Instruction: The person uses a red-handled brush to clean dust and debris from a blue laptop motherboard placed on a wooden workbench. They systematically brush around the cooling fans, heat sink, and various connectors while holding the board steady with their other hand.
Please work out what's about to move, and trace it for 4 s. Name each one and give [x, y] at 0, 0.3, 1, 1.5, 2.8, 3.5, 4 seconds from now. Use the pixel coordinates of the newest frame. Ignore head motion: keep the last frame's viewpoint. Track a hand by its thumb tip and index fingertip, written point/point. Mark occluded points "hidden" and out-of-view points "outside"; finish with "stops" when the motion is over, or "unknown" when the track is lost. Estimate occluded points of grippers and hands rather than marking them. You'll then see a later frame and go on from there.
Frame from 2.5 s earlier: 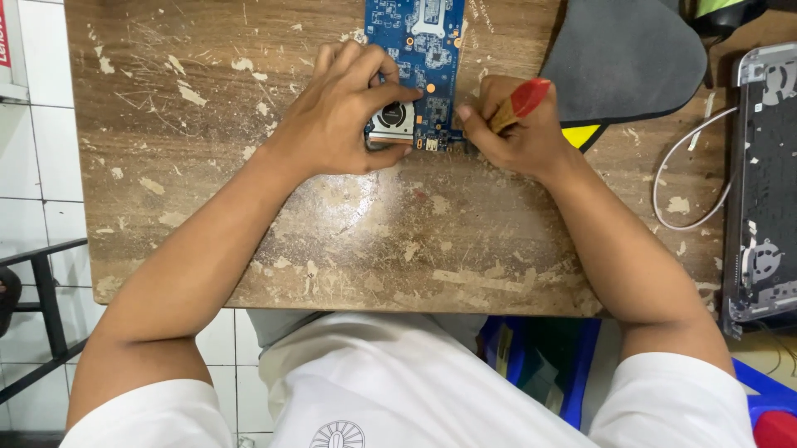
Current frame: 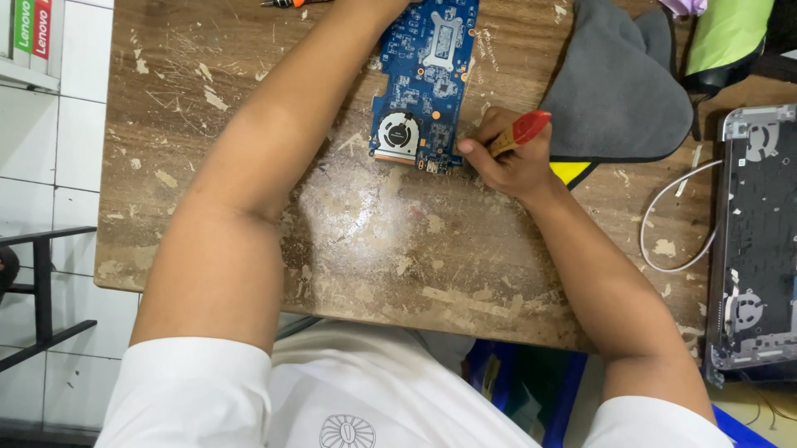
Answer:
blue laptop motherboard: hidden hidden [429, 42] [428, 49] [428, 40] [419, 90] [421, 100]
red-handled wooden brush: [511, 137] [509, 134] [517, 132] [503, 139] [517, 149] [514, 158] [501, 156]
right hand: [458, 137]/[475, 151] [459, 140]/[480, 149] [465, 123]/[486, 141] [455, 143]/[469, 144] [466, 148]/[473, 139] [459, 155]/[462, 144] [453, 156]/[457, 141]

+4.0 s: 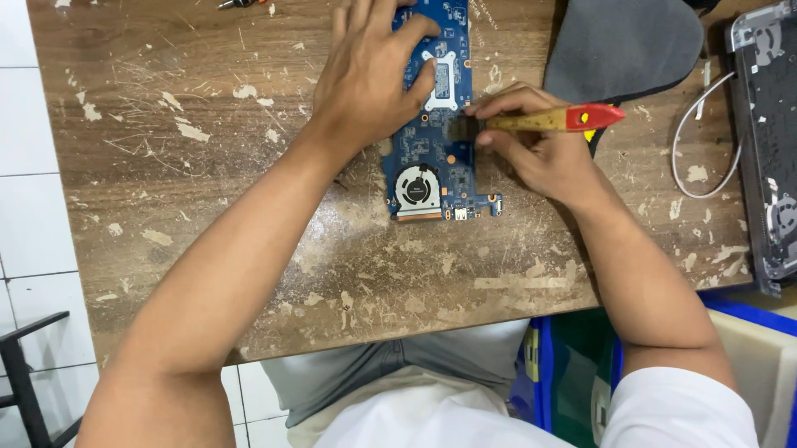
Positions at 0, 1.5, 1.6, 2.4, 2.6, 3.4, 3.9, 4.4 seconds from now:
blue laptop motherboard: [431, 82] [432, 82] [431, 82] [432, 82] [433, 82] [433, 81] [438, 131] [434, 156]
red-handled wooden brush: [539, 122] [526, 155] [527, 154] [524, 150] [553, 132] [543, 118] [552, 115] [537, 137]
left hand: [433, 58]/[431, 33] [430, 59]/[431, 33] [430, 59]/[431, 33] [434, 58]/[433, 32] [436, 58]/[433, 32] [426, 53]/[432, 35] [418, 82]/[422, 113] [443, 83]/[447, 82]
right hand: [482, 136]/[485, 118] [471, 169]/[480, 165] [480, 163]/[493, 166] [470, 169]/[480, 171] [481, 156]/[493, 155] [497, 121]/[508, 110] [517, 112]/[524, 103] [473, 145]/[479, 121]

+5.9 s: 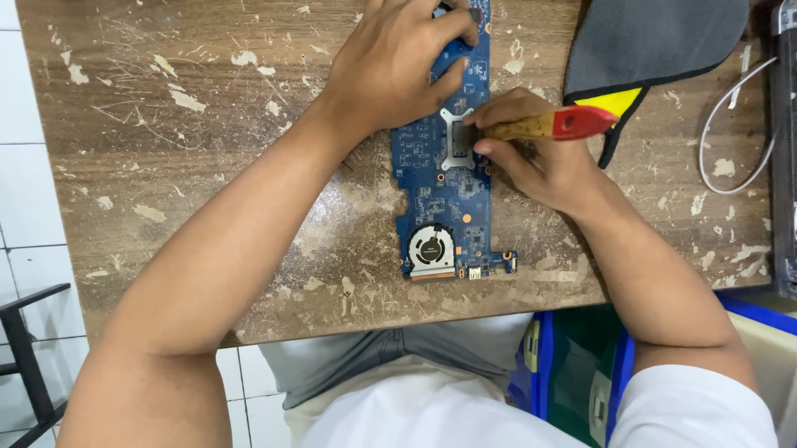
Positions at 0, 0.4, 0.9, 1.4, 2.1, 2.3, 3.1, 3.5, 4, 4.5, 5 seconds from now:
red-handled wooden brush: [537, 127] [540, 125] [539, 135] [546, 128] [541, 127] [555, 127] [541, 142] [528, 158] [535, 158] [525, 156] [523, 157]
right hand: [477, 145]/[485, 124] [478, 138]/[486, 116] [475, 141]/[480, 120] [481, 132]/[485, 114] [482, 131]/[484, 120] [484, 132]/[488, 120] [481, 149]/[493, 146] [464, 156]/[469, 141] [466, 173]/[468, 151] [460, 175]/[462, 155] [460, 173]/[460, 153]

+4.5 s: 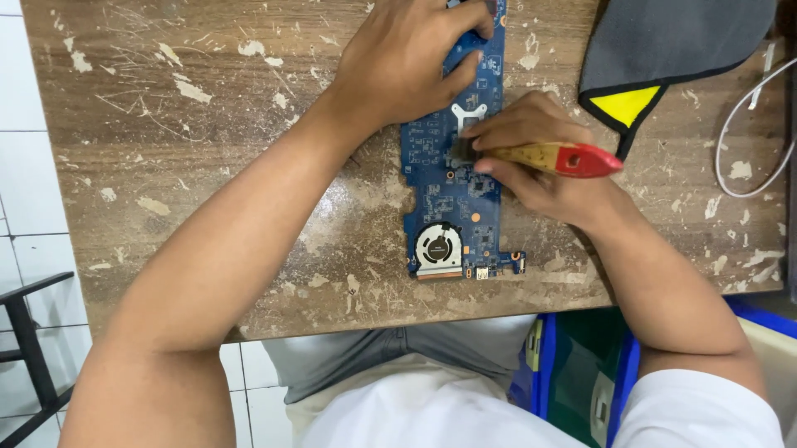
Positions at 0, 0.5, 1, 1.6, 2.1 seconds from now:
red-handled wooden brush: [539, 156] [536, 155] [537, 153] [551, 136] [565, 89]
right hand: [471, 174]/[473, 153] [470, 171]/[471, 151] [473, 177]/[473, 159] [488, 137]/[495, 121] [515, 114]/[525, 126]

